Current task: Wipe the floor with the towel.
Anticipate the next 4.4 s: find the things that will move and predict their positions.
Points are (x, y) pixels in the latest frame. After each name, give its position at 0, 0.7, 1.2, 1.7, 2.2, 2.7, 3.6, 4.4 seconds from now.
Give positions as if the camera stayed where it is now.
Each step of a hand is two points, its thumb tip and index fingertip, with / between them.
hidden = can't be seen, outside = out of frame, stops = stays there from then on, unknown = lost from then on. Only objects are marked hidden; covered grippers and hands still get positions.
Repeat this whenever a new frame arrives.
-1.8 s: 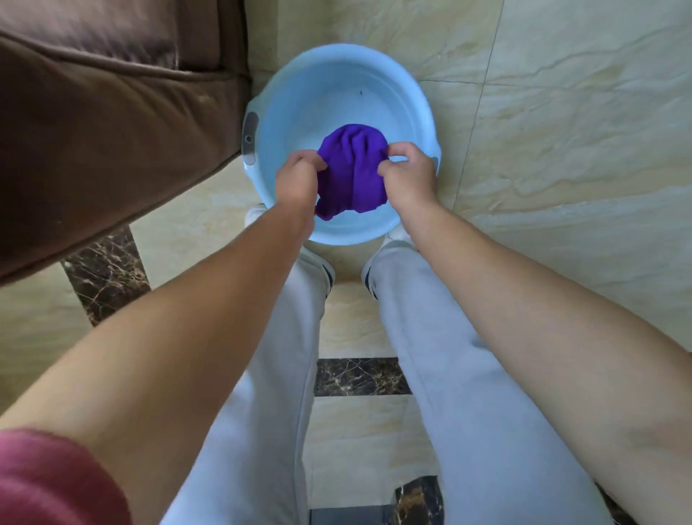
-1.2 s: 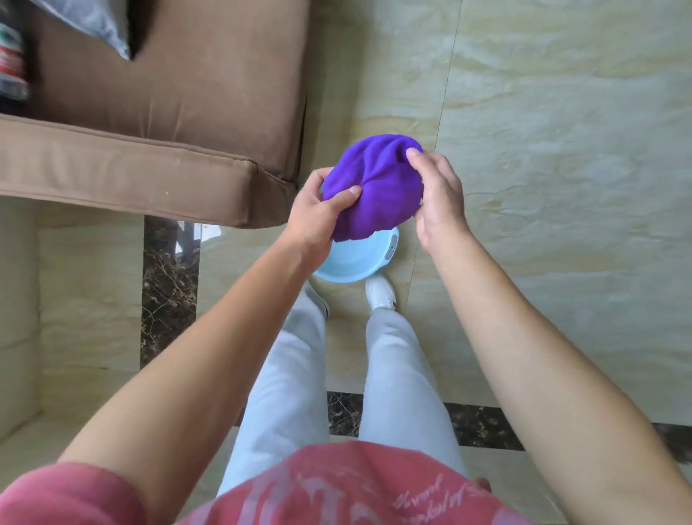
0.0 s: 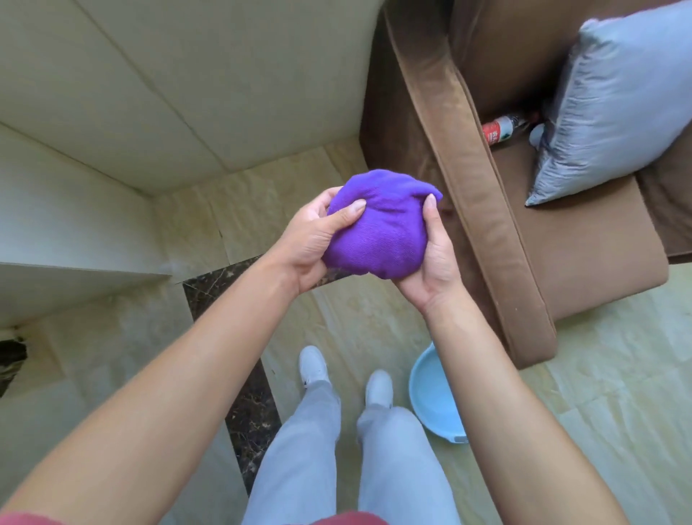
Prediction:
purple towel: (381, 224) (334, 125) (328, 152) (335, 151) (341, 146) (301, 162) (340, 149) (300, 160)
left hand: (364, 209)/(362, 199) (317, 116)/(311, 116) (314, 152)/(312, 150) (307, 154)/(304, 154) (285, 205)/(268, 194) (285, 213)/(265, 193) (285, 216)/(259, 192) (245, 234)/(217, 221)
right hand: (425, 197)/(381, 201) (358, 104)/(358, 108) (345, 141)/(346, 139) (346, 145)/(355, 138) (335, 153)/(344, 142) (299, 169)/(301, 155) (334, 157)/(347, 146) (297, 171)/(305, 156)

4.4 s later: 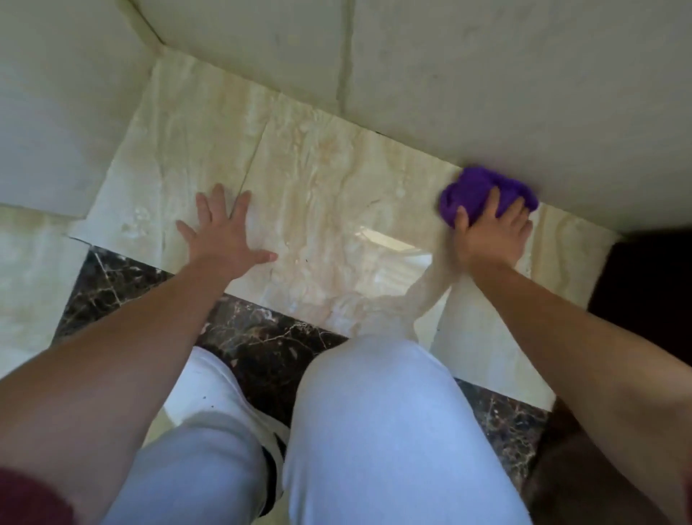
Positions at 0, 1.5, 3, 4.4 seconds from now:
purple towel: (486, 198) (254, 123) (259, 107) (125, 146)
left hand: (277, 256)/(243, 190) (206, 238)/(160, 172) (211, 247)/(166, 180) (144, 288)/(92, 241)
right hand: (464, 214)/(499, 199) (247, 147)/(245, 101) (251, 139)/(243, 107) (143, 189)/(126, 171)

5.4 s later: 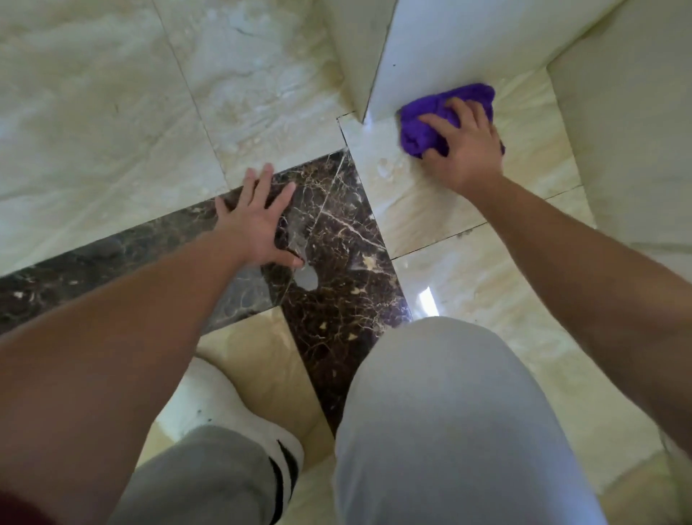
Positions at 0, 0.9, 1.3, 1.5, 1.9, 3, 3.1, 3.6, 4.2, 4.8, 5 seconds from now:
purple towel: (446, 121) (350, 164) (329, 121) (308, 55) (306, 85) outside outside outside outside outside outside
left hand: (300, 266)/(290, 181) (254, 231)/(238, 166) (250, 227)/(228, 149) (251, 224)/(229, 146) (210, 150)/(200, 97) (194, 115)/(166, 32) (193, 111)/(165, 28) (184, 82)/(146, 12) outside outside outside
right hand: (427, 155)/(426, 121) (356, 183)/(364, 150) (297, 139)/(305, 103) (278, 73)/(283, 31) (294, 91)/(288, 49) outside (255, 20)/outside (257, 15)/outside outside outside outside

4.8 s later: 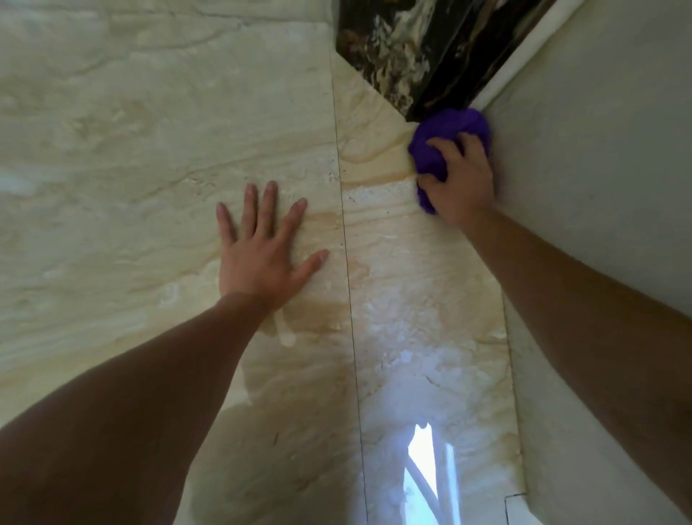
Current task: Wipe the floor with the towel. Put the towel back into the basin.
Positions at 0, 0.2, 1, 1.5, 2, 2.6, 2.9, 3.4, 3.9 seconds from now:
purple towel: (449, 155) (409, 168) (334, 93) (455, 159) (469, 272) hidden hidden hidden hidden
right hand: (424, 176)/(436, 142) (387, 190)/(391, 155) (317, 123)/(313, 86) (432, 182)/(442, 147) (454, 299)/(459, 259) unknown

